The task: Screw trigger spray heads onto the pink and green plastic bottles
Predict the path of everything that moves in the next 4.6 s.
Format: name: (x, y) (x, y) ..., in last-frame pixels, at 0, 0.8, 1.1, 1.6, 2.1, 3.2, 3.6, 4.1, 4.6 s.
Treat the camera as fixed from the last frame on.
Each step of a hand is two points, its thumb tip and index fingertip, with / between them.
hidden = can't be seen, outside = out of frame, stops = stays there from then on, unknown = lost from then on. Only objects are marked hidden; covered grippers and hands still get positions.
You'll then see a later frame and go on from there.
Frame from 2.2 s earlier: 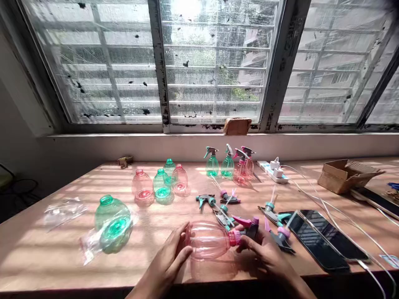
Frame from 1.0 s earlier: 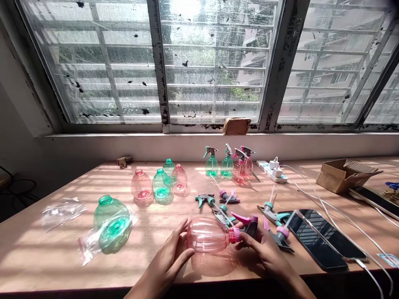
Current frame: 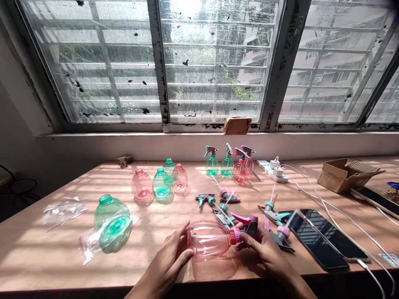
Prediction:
left hand: (189, 248)/(189, 221) (187, 247)/(186, 220) (193, 255)/(189, 220) (192, 251)/(190, 220) (187, 244)/(189, 220) (188, 245)/(189, 220) (193, 254)/(191, 220) (190, 251)/(191, 222) (194, 260)/(190, 221)
right hand: (241, 231)/(235, 225) (240, 233)/(235, 231) (241, 231)/(235, 228) (242, 232)/(235, 226) (235, 246)/(232, 234) (237, 244)/(234, 233) (237, 242)/(234, 233) (238, 251)/(234, 238) (238, 246)/(234, 235)

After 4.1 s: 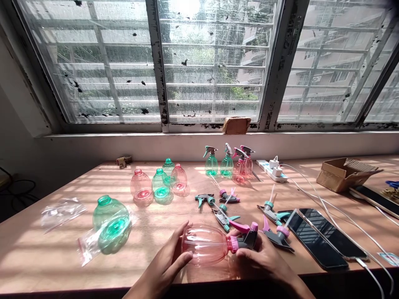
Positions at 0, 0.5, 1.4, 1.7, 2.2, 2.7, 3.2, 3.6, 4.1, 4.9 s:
left hand: (189, 252)/(190, 222) (193, 261)/(189, 222) (190, 271)/(189, 222) (194, 282)/(191, 226) (189, 259)/(187, 222) (194, 268)/(189, 222) (197, 274)/(192, 228) (195, 270)/(191, 224) (192, 263)/(191, 226) (196, 270)/(193, 228)
right hand: (237, 252)/(233, 239) (237, 247)/(233, 235) (242, 239)/(233, 240) (241, 237)/(231, 236) (240, 237)/(232, 238) (241, 237)/(231, 236) (240, 238)/(231, 233) (241, 235)/(230, 235) (240, 237)/(232, 237) (240, 232)/(232, 233)

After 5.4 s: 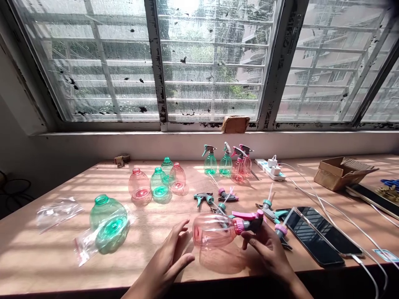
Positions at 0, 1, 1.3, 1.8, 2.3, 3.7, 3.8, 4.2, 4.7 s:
pink plastic bottle: (214, 231) (221, 173) stops
pink and grey spray head: (251, 222) (221, 155) stops
green plastic bottle: (108, 219) (108, 219) (108, 219) (108, 219) (115, 217) (184, 225) (184, 225) (195, 236) (196, 237)
teal and grey spray head: (220, 213) (220, 213) (220, 213) (220, 213) (224, 218) (265, 225) (263, 225) (243, 237) (233, 237)
left hand: (191, 252)/(188, 222) (192, 264)/(196, 234) (192, 263)/(195, 234) (128, 224)/(78, 221) (130, 215)/(101, 209) (176, 237)/(172, 213) (177, 239)/(173, 214) (182, 253)/(180, 220) (183, 253)/(180, 221)
right hand: (243, 234)/(243, 226) (220, 159)/(223, 158) (221, 160)/(227, 153) (227, 224)/(228, 208) (227, 230)/(228, 218) (264, 222)/(254, 223) (260, 222)/(251, 225) (240, 238)/(232, 238) (235, 240)/(227, 232)

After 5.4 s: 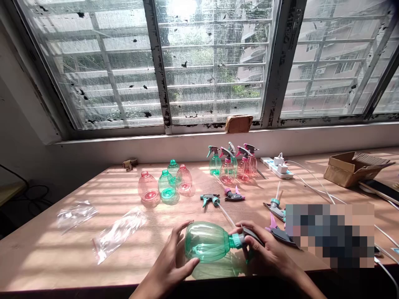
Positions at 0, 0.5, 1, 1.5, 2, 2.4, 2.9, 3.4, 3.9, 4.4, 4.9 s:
green plastic bottle: (208, 242) (209, 239) (210, 237) (212, 239) (212, 239) (211, 239) (210, 237) (212, 234) (213, 236) (212, 236) (213, 240)
left hand: (196, 258)/(192, 225) (195, 256)/(194, 222) (199, 256)/(196, 220) (193, 244)/(191, 217) (200, 257)/(192, 218) (198, 249)/(191, 219) (198, 250)/(191, 218) (199, 253)/(193, 219) (197, 247)/(194, 219) (195, 243)/(195, 220) (190, 239)/(192, 220)
right hand: (246, 240)/(237, 230) (240, 245)/(239, 233) (241, 241)/(238, 231) (242, 243)/(237, 232) (241, 246)/(237, 234) (241, 245)/(238, 235) (241, 245)/(237, 234) (240, 241)/(238, 234) stops

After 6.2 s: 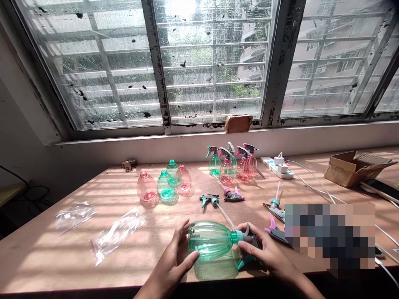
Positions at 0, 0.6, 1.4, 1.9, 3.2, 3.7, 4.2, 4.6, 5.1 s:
left hand: (194, 249)/(189, 221) (198, 258)/(193, 222) (189, 245)/(191, 221) (192, 249)/(191, 221) (196, 251)/(194, 221) (189, 240)/(190, 220) (191, 241)/(191, 220) (189, 242)/(189, 219) (195, 252)/(190, 219)

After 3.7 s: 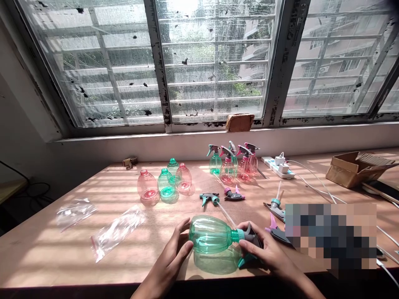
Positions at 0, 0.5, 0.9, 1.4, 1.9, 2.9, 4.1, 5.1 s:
green plastic bottle: (211, 235) (212, 235) (212, 235) (212, 237) (212, 237) (213, 237) (211, 240) (213, 243)
left hand: (189, 238)/(190, 218) (191, 239)/(192, 218) (190, 240)/(190, 217) (195, 250)/(191, 217) (198, 256)/(192, 219) (197, 251)/(194, 219) (194, 250)/(196, 223) (198, 264)/(194, 224)

